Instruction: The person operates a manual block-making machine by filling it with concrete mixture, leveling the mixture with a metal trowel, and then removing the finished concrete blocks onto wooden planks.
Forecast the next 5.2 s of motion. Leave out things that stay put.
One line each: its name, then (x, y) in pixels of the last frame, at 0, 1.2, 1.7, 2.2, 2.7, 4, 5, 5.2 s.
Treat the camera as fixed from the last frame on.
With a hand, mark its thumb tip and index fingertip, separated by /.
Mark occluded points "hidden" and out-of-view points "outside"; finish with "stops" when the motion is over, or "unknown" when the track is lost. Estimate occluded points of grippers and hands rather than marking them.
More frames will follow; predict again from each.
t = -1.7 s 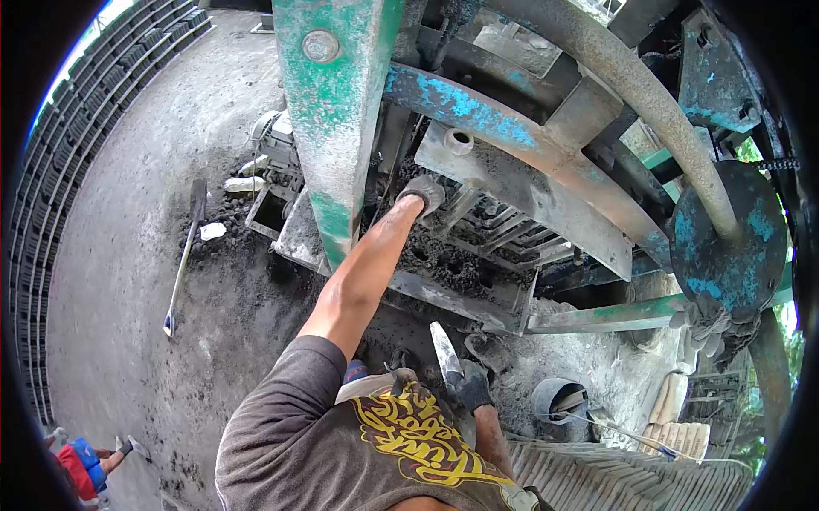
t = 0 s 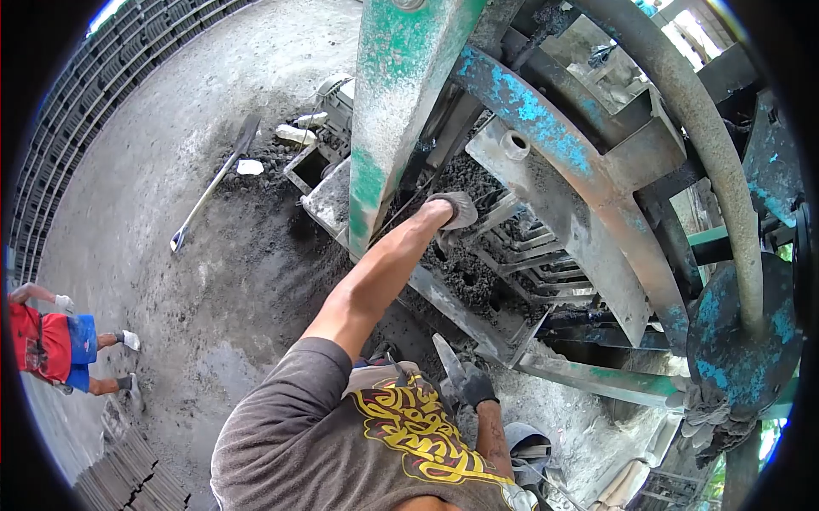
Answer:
pointed metal trowel blade: hidden (448, 241) (454, 224) (452, 212) (450, 220) (387, 289) (363, 286) (345, 273)
narrow metal trowel blade: (448, 359) (413, 343) (407, 353) (411, 349) (427, 355) (463, 319) hidden hidden
left hand: (455, 229)/(455, 228) (436, 268)/(439, 264) (444, 246)/(442, 250) (439, 227)/(443, 219) (435, 231)/(442, 228) (362, 309)/(362, 292) (368, 314)/(369, 308) (371, 297)/(377, 296)
right hand: (456, 373)/(462, 369) (413, 368)/(424, 361) (407, 377)/(417, 371) (414, 370)/(422, 365) (430, 378)/(438, 372) (457, 358)/(465, 344) (381, 348)/(385, 307) (381, 340)/(391, 297)

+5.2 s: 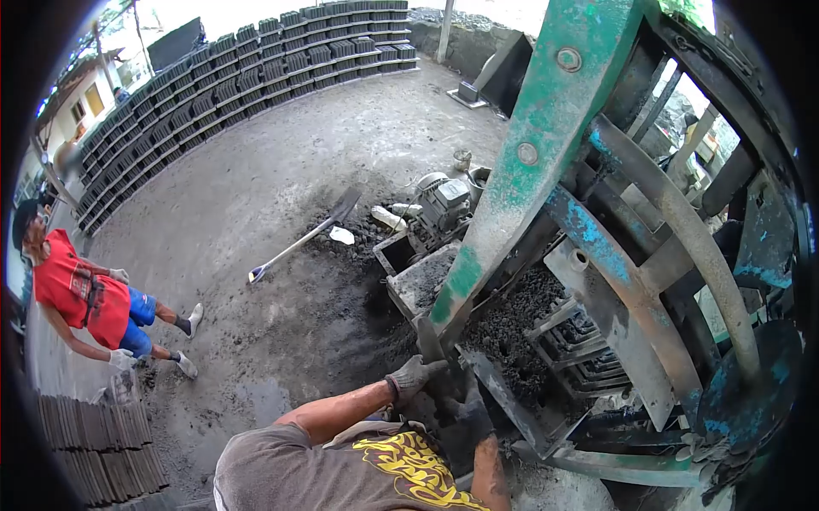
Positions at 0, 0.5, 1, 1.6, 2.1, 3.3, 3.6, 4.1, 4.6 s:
pointed metal trowel blade: (429, 342) (467, 362) (485, 386) (489, 401) (459, 410) (529, 422) (518, 424) (504, 404) (525, 388)
narrow metal trowel blade: hidden (486, 342) (512, 363) (509, 420) (517, 432) (504, 441) (551, 425) (511, 424) (487, 436)
left hand: (447, 366)/(450, 368) (481, 384)/(478, 389) (497, 412)/(494, 414) (475, 421)/(475, 420) (429, 432)/(430, 431) (500, 437)/(506, 432) (491, 436)/(494, 435) (479, 404)/(490, 408) (494, 392)/(514, 397)
right hand: (445, 402)/(461, 370) (478, 428)/(483, 412) (478, 430)/(475, 425) (497, 446)/(493, 443) (491, 447)/(487, 446) (512, 465)/(527, 452) (533, 452)/(549, 444) (507, 459)/(510, 450) (491, 471)/(486, 466)

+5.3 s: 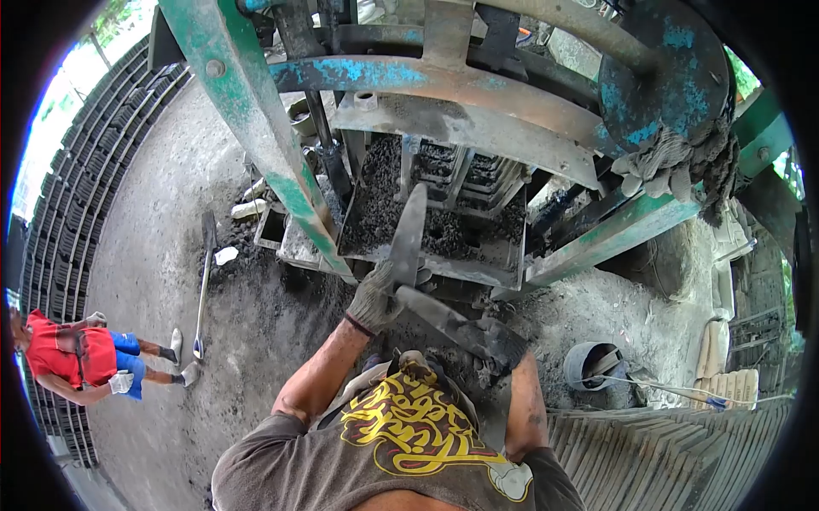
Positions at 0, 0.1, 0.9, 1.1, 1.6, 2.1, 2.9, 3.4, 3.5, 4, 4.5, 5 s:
pointed metal trowel blade: (409, 234) (405, 234) (472, 301) (465, 307) (426, 290) (424, 302) (387, 308) (421, 302) (406, 286) hidden hidden hidden
narrow metal trowel blade: (434, 313) (452, 290) (498, 257) (492, 254) (461, 294) (483, 290) (543, 361) (485, 323) (472, 325) (459, 237) (465, 234) (470, 231)
left hand: (389, 265)/(404, 256) (388, 263)/(404, 255) (442, 323)/(457, 298) (446, 327)/(456, 289) (405, 314)/(398, 286) (388, 321)/(395, 295) (383, 335)/(385, 334) (419, 328)/(406, 303) (407, 313)/(397, 294) (403, 239)/(403, 225) (400, 226)/(401, 213) (409, 218)/(409, 207)
right hand: (467, 335)/(464, 333) (467, 335)/(464, 334) (491, 293)/(484, 288) (487, 295)/(485, 284) (463, 307)/(470, 285) (462, 298)/(484, 265) (529, 361)/(527, 362) (499, 346)/(501, 341) (491, 346)/(495, 336) (470, 253)/(472, 237) (488, 229)/(487, 223) (490, 235)/(490, 226)

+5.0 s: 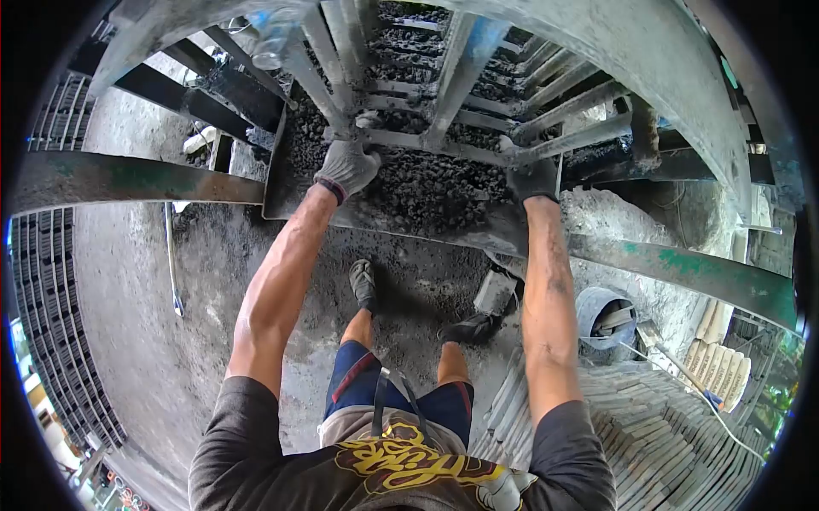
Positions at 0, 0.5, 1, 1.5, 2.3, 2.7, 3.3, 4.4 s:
pointed metal trowel blade: hidden (296, 164) (272, 162) (376, 171) (356, 175) (305, 214) hidden hidden
narrow metal trowel blade: (473, 173) (484, 172) hidden hidden hidden hidden (539, 219) hidden
left hand: (370, 150)/(371, 132) (310, 192)/(306, 168) (292, 203)/(282, 174) (371, 198)/(379, 171) (359, 203)/(348, 167) (321, 253)/(303, 223) (369, 139)/(369, 124) (382, 159)/(379, 145)
right hand: (505, 171)/(505, 156) (478, 204)/(491, 183) (488, 139)/(494, 124) (503, 116)/(510, 105) (503, 121)/(512, 111) (483, 173)/(493, 159) (527, 248)/(547, 233) (520, 201)/(526, 192)

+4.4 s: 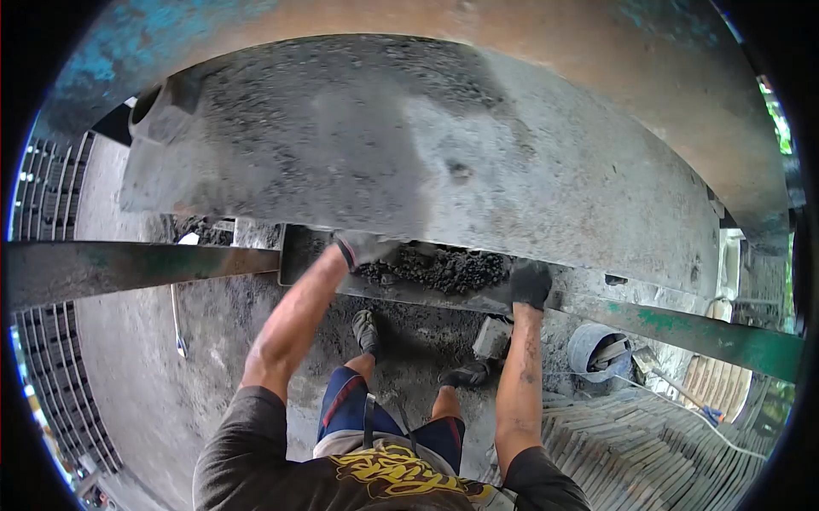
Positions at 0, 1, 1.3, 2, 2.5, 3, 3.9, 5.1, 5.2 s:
pointed metal trowel blade: hidden (310, 225) hidden hidden hidden (312, 277) (418, 345) (482, 441) (488, 450)
narrow metal trowel blade: hidden hidden hidden (512, 269) (482, 262) (450, 255) (494, 238) (517, 421) (518, 437)
left hand: (387, 228)/(384, 214) (326, 268)/(309, 239) (351, 222)/(353, 205) (414, 261)/(419, 245) (422, 235)/(427, 216) (334, 323)/(312, 298) (418, 375)/(402, 336) unknown
right hand: (515, 260)/(520, 250) (401, 231)/(408, 220) (478, 188)/(487, 174) (489, 274)/(507, 252) (522, 227)/(525, 222) (443, 270)/(450, 237) (479, 265)/(473, 257) unknown

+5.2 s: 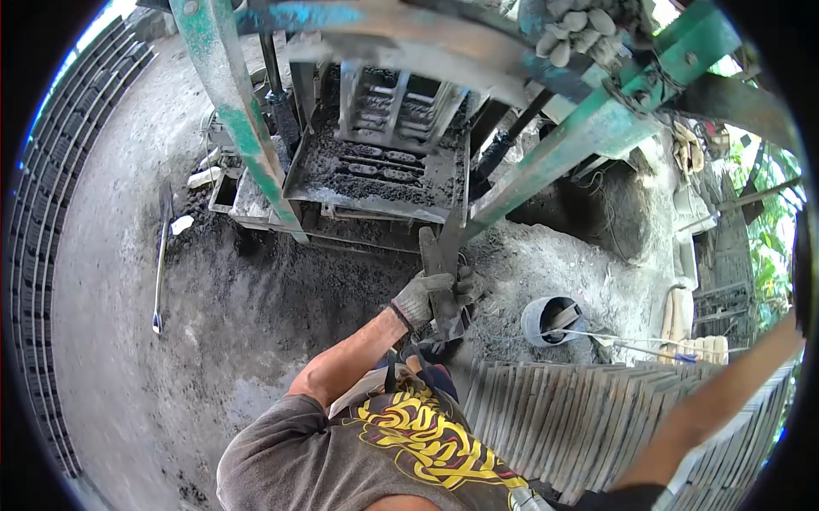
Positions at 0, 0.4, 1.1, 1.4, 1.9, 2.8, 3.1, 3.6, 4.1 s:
pointed metal trowel blade: (431, 255) (461, 284) (440, 286) (497, 292) (495, 254) hidden hidden hidden hidden
left hand: (449, 276)/(463, 268) (462, 304)/(470, 304) (433, 311)/(437, 305) (482, 315)/(486, 309) (480, 281)/(482, 277) (378, 141)/(380, 142) (380, 134)/(379, 134) (378, 138)/(381, 142) unknown

